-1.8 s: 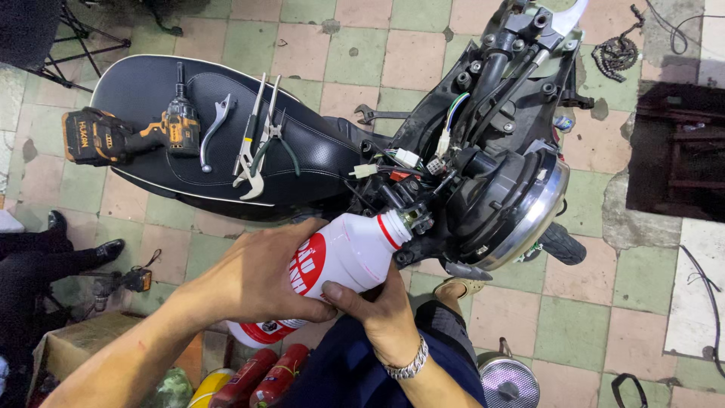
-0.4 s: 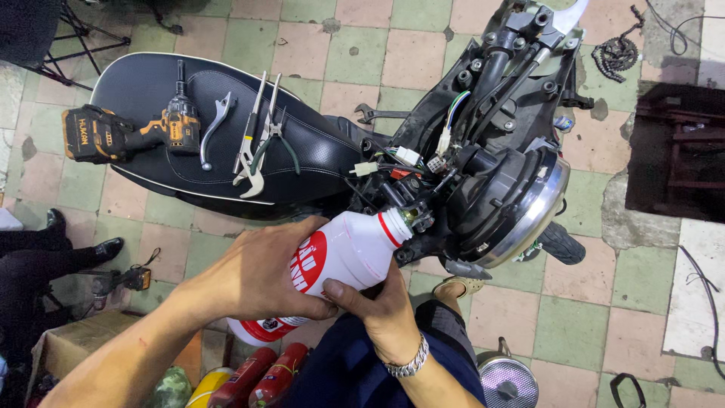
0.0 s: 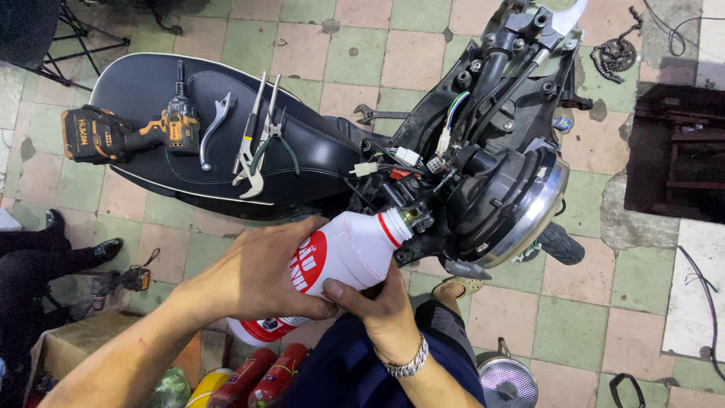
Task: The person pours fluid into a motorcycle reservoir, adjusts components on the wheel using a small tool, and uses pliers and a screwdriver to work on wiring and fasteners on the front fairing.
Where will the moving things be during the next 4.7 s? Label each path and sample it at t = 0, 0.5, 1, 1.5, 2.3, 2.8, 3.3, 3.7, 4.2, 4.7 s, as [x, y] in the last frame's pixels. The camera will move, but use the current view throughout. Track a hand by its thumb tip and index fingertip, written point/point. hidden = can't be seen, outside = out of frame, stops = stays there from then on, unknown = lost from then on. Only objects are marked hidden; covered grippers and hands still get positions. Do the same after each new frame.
white plastic bottle with red label: [324, 262] [326, 263] [495, 363] [652, 242] [620, 233] [604, 228] [601, 227] [601, 227] [591, 181] [568, 149]
left hand: [331, 313]/[329, 236] [329, 315]/[331, 236] [481, 381]/[458, 309] [667, 262]/[624, 233] unknown
right hand: [331, 286]/[349, 245] [332, 289]/[351, 247] [519, 385]/[524, 298] [623, 177]/[615, 176] [538, 191]/[537, 185] [537, 192]/[536, 187] [534, 193]/[536, 189] [536, 193]/[534, 188] [607, 172]/[574, 163] [575, 160]/[557, 136]

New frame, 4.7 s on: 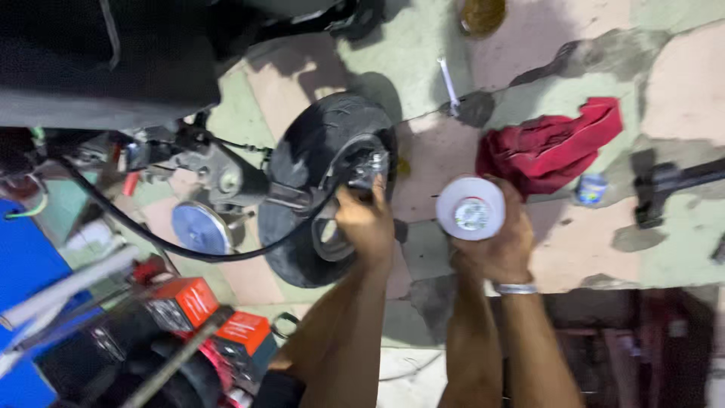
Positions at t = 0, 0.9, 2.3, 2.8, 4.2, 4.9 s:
white plastic bottle with red label: [471, 209] [475, 184] [468, 188] [470, 189] [550, 77] [550, 77]
left hand: [383, 177]/[357, 181] [378, 169]/[357, 170] [372, 171]/[360, 183] [371, 173]/[362, 176] [528, 171]/[531, 153] [509, 174]/[505, 167]
right hand: [450, 228]/[496, 177] [453, 205]/[500, 149] [446, 206]/[486, 153] [448, 209]/[486, 156] [535, 168]/[552, 167] [522, 173]/[532, 171]

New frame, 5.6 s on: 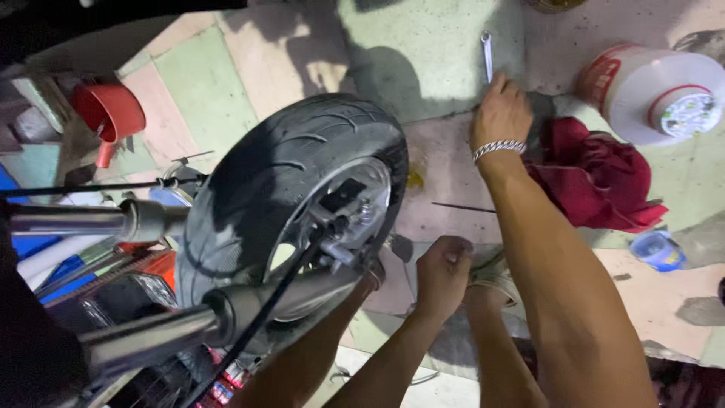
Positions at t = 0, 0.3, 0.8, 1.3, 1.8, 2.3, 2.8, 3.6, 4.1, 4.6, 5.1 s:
small silver combination wrench: [488, 63] [492, 111] [392, 275] [379, 289] [374, 259] [359, 262] [333, 276] [360, 264] [365, 270] [361, 276] [340, 282]
left hand: [464, 252]/[464, 244] [402, 284]/[403, 272] [370, 296]/[374, 274] [361, 330]/[375, 321] [326, 283]/[313, 278] [331, 276]/[323, 269] [328, 283]/[332, 277] [329, 275]/[327, 265] [327, 279]/[321, 267] [331, 279]/[320, 263] [327, 277]/[319, 261]
right hand: [490, 101]/[501, 84] [486, 149]/[492, 149] [421, 290]/[425, 279] [383, 294]/[383, 291] [376, 257]/[392, 263] [365, 266]/[374, 266] [340, 279]/[350, 276] [369, 262]/[373, 268] [375, 270]/[377, 277] [366, 277]/[374, 281] [343, 282]/[347, 286]

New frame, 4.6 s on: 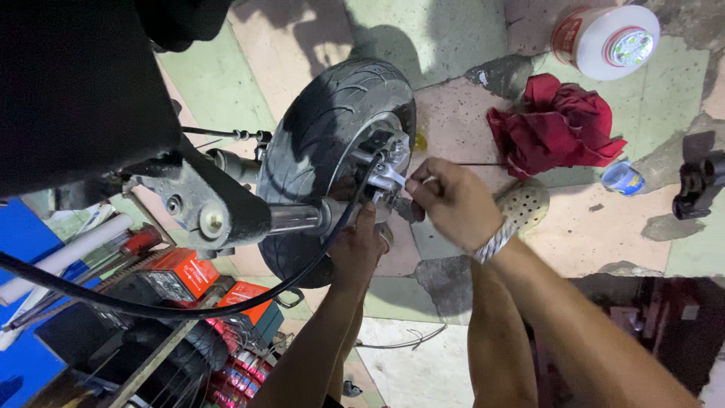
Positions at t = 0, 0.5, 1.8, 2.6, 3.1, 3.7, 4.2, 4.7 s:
small silver combination wrench: [408, 184] [392, 191] [401, 189] [404, 168] [406, 176] [482, 174] [606, 158] [622, 137]
left hand: [372, 208]/[361, 197] [371, 203]/[362, 193] [366, 208]/[371, 212] [371, 202]/[375, 207] [381, 194]/[366, 189] [380, 201]/[361, 195] [383, 241]/[343, 216] [387, 245]/[350, 225]
right hand: [409, 188]/[414, 193] [391, 195]/[393, 201] [403, 199]/[404, 196] [402, 174]/[406, 179] [403, 178]/[410, 196] [488, 188]/[481, 190] [587, 172]/[598, 169] [557, 159]/[569, 144]

